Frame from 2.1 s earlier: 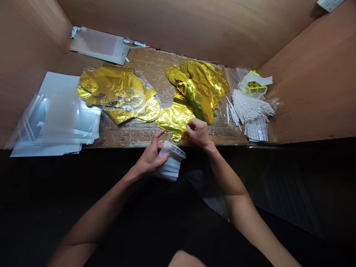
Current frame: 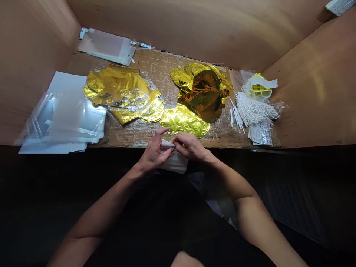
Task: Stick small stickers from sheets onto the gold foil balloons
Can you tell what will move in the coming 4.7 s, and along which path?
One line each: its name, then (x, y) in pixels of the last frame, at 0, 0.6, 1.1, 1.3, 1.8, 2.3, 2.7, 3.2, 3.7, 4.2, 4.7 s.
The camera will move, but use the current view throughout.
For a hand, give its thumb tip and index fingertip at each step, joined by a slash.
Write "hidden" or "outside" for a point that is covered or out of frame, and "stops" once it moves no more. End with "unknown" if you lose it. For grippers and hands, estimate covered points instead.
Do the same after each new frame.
white sticker backing sheet: (175, 160) (172, 159) (171, 158) (174, 159) (177, 164) (176, 152) (177, 155) (177, 155) (169, 171) (173, 166) (175, 160)
gold foil balloon: (184, 122) (184, 122) (181, 121) (182, 119) (182, 117) (201, 86) (201, 86) (201, 86) (201, 86) (201, 86) hidden
left hand: (172, 148)/(169, 128) (168, 152)/(169, 135) (168, 151)/(171, 141) (169, 152)/(175, 143) (176, 156)/(183, 157) (171, 143)/(172, 127) (173, 146)/(175, 125) (173, 150)/(173, 128) (170, 160)/(181, 158) (169, 159)/(182, 156) (171, 154)/(181, 150)
right hand: (174, 143)/(175, 147) (183, 136)/(185, 139) (182, 138)/(185, 137) (183, 131)/(186, 135) (181, 129)/(187, 133) (212, 103)/(212, 102) (179, 144)/(181, 146) (185, 136)/(186, 139) (180, 139)/(182, 142) (182, 135)/(184, 135) unknown

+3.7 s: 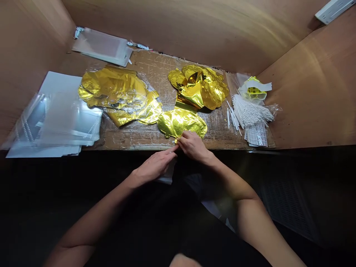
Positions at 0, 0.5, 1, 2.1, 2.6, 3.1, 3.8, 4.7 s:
white sticker backing sheet: (167, 174) (170, 168) (173, 162) (170, 164) (171, 167) (171, 164) (173, 159) hidden
gold foil balloon: (182, 122) (182, 121) hidden (204, 88) stops
left hand: (167, 162)/(179, 160) (167, 161)/(179, 159) (168, 156)/(178, 152) (175, 154)/(168, 153) (175, 156)/(174, 155) (176, 155)/(176, 154) (173, 159)/(180, 148) (166, 161)/(180, 147)
right hand: (178, 141)/(179, 143) (179, 136)/(182, 137) unknown

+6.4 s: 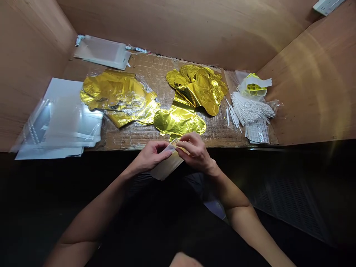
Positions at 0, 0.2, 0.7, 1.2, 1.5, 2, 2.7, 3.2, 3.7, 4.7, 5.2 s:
white sticker backing sheet: (167, 165) (167, 168) (167, 165) (173, 161) (165, 170) (166, 166) (167, 161) (183, 165) hidden hidden hidden
gold foil balloon: (180, 122) (180, 122) (180, 122) (180, 122) (180, 122) (179, 120) (199, 85) hidden hidden hidden hidden
loose pile of gold foil balloons: (197, 88) (197, 88) (197, 88) (197, 88) (197, 88) (197, 88) (197, 88) (197, 88) (201, 93) (201, 80) (179, 73)
left hand: (174, 152)/(174, 154) (175, 153)/(170, 159) (172, 157)/(178, 150) (171, 165)/(182, 155) (167, 163)/(179, 156) (170, 161)/(173, 161) (164, 147)/(164, 147) (185, 166)/(185, 169) (178, 132)/(175, 131) (192, 92)/(195, 90) (165, 76)/(164, 80)
right hand: (177, 147)/(177, 147) (176, 149)/(177, 152) (190, 137)/(191, 142) (179, 145)/(177, 144) (179, 134)/(181, 139) (177, 131)/(181, 131) (201, 96)/(199, 100) (184, 161)/(183, 151) (188, 151)/(187, 149) (201, 161)/(198, 160) (192, 170)/(192, 172)

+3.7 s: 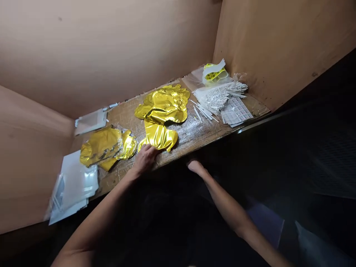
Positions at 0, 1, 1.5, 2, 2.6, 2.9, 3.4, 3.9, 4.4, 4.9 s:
loose pile of gold foil balloons: (162, 110) (165, 97) (143, 104) (79, 123) (81, 129) stops
stack of gold foil balloons: (102, 145) (102, 145) (102, 145) (102, 145) (107, 144) (148, 151) (162, 158) (159, 159) (165, 160) (165, 157)
clear plastic bag: (106, 148) (106, 148) (106, 148) (106, 148) (110, 144) (150, 153) (163, 162) (160, 165) (165, 165) (166, 162)
left hand: (159, 151)/(158, 151) (161, 110)/(164, 108) (133, 112)/(135, 115) (83, 136)/(83, 134) (106, 146)/(109, 149) (154, 153)/(155, 154) (177, 145)/(181, 139) (177, 144)/(180, 135) (179, 137)/(175, 135) (178, 133)/(172, 135)
right hand: (183, 162)/(184, 160) (200, 166)/(199, 166) (199, 178)/(201, 180) (196, 177)/(199, 181) (179, 177)/(179, 170) (181, 151)/(182, 147) (186, 154)/(189, 159) (175, 164)/(179, 169) (168, 153)/(177, 157) (165, 169)/(170, 162)

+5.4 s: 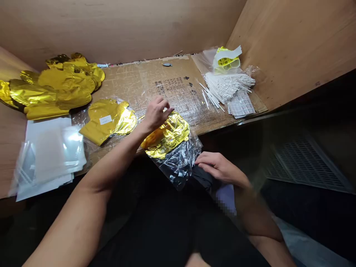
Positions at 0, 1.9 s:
left hand: (173, 112)/(169, 112) (157, 130)/(150, 124)

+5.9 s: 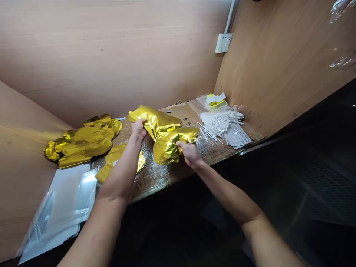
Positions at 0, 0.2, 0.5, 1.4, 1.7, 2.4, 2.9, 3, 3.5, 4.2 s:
stack of gold foil balloons: (164, 132) (167, 143) (160, 141) (163, 138) stops
printed sticker sheet: (237, 135) (237, 135) (237, 135) (238, 135) (238, 136) (230, 138) (186, 166) (182, 170) (195, 147) (185, 166)
left hand: (148, 115)/(145, 113) (150, 126)/(144, 121) (171, 144)/(165, 136) (172, 139)/(166, 133) (171, 140)/(165, 132) (189, 140)/(180, 118) (184, 157)/(181, 156) (183, 159)/(177, 162) (190, 166)/(183, 146) (183, 163)/(179, 162)
right hand: (176, 142)/(178, 141) (174, 155)/(175, 152) (171, 166)/(172, 168) (247, 132)/(248, 135) (248, 136)/(249, 136) (251, 127)/(251, 129) (196, 151)/(195, 140) (192, 163)/(191, 154) (192, 161)/(192, 156) (192, 163)/(196, 157)

